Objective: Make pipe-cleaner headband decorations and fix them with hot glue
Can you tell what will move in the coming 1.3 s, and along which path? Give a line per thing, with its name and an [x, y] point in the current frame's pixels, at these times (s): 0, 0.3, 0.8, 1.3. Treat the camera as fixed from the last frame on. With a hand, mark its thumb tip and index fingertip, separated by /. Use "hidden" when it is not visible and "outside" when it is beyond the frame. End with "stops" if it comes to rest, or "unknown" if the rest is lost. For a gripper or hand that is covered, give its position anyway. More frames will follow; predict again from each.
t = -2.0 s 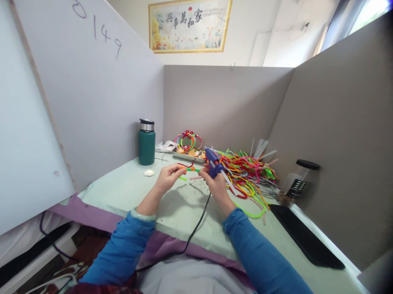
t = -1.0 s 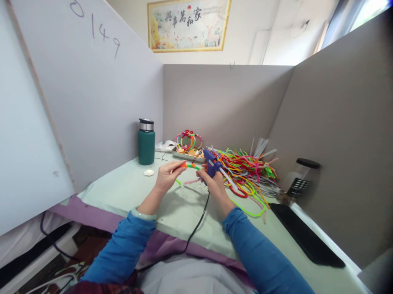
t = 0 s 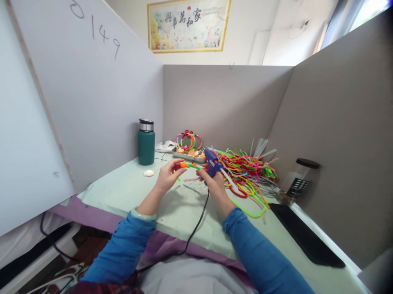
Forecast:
multicolored pipe-cleaner headband: [191, 165] [190, 164] [177, 158] [186, 168]
blue hot glue gun: [212, 163] [214, 162] [191, 185] [192, 187]
left hand: [185, 169]/[185, 161] [181, 165]/[183, 161] [168, 159]/[168, 156] [179, 165]/[181, 163]
right hand: [201, 169]/[203, 166] [203, 169]/[205, 166] [191, 193]/[197, 186] [185, 169]/[185, 165]

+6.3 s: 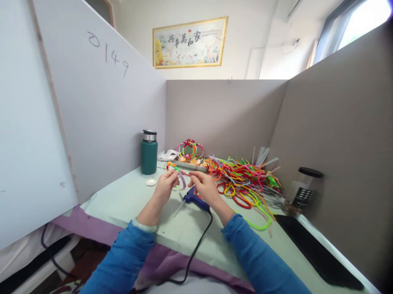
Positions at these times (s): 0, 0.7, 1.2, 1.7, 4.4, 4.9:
multicolored pipe-cleaner headband: [176, 170] [177, 172] [179, 173] [178, 176] [162, 180] [162, 180]
right hand: [192, 177]/[188, 174] [230, 180]/[226, 181] [270, 175]/[264, 173] [254, 181]/[250, 181] [243, 172]/[242, 164] [239, 190]/[239, 185]

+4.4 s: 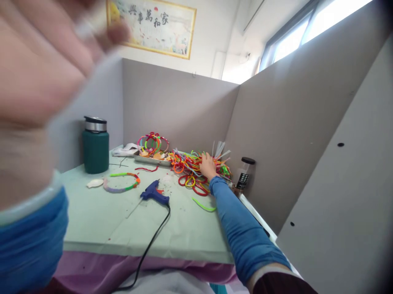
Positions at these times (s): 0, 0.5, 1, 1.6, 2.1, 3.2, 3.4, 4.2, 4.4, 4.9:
tangled bunch of colorful pipe cleaners: [198, 167] [198, 168] [198, 169] [198, 168] [197, 169] [198, 169] [198, 169] [202, 159] [197, 166] [203, 167]
right hand: [202, 164]/[201, 157] [198, 181]/[199, 176] [198, 184]/[199, 181] [199, 185]/[197, 184] [198, 168]/[198, 161] [191, 181]/[195, 177] [193, 180]/[196, 178] [218, 154]/[218, 154] [204, 161]/[205, 156] [183, 161]/[182, 163]

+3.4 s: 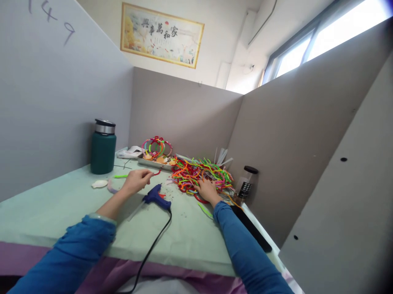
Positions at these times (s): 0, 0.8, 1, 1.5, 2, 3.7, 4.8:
red pipe cleaner: [156, 174] [156, 174] [156, 174] [156, 174] [134, 161] [154, 141] [172, 167]
tangled bunch of colorful pipe cleaners: [200, 175] [204, 166] [199, 172] [205, 173] stops
left hand: [153, 174]/[153, 179] [154, 173]/[152, 180] [152, 173]/[150, 180] [137, 163]/[137, 166] [141, 157]/[139, 163] unknown
right hand: [195, 186]/[198, 184] [220, 161]/[221, 162] [207, 168]/[208, 163] [186, 167]/[185, 169] [154, 173]/[153, 174] [161, 160]/[161, 163] [175, 180]/[171, 180]

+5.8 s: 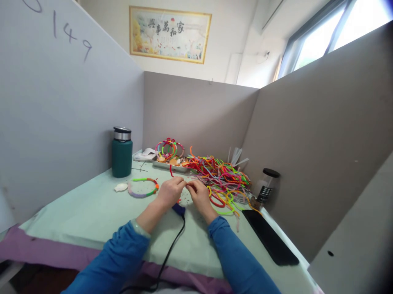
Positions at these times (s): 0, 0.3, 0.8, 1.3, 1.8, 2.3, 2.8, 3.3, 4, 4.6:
red pipe cleaner: [184, 182] [184, 184] [194, 179] [189, 185] [188, 180] [195, 182] [196, 182] [197, 181] [197, 180] [198, 177]
left hand: [181, 186]/[184, 186] [181, 185]/[184, 186] [192, 180]/[193, 181] [189, 180]/[188, 182] [183, 175]/[181, 178] [187, 186]/[185, 190] [189, 183]/[187, 184] [188, 185]/[185, 189] [190, 182]/[187, 185] [187, 180]/[184, 184]
right hand: [187, 185]/[186, 187] [188, 187]/[187, 188] [197, 178]/[196, 178] [192, 183]/[188, 182] [188, 181]/[185, 182] [189, 183]/[188, 188] [191, 180]/[188, 185] [189, 182]/[188, 189] [192, 181]/[190, 184] [224, 186]/[222, 187]

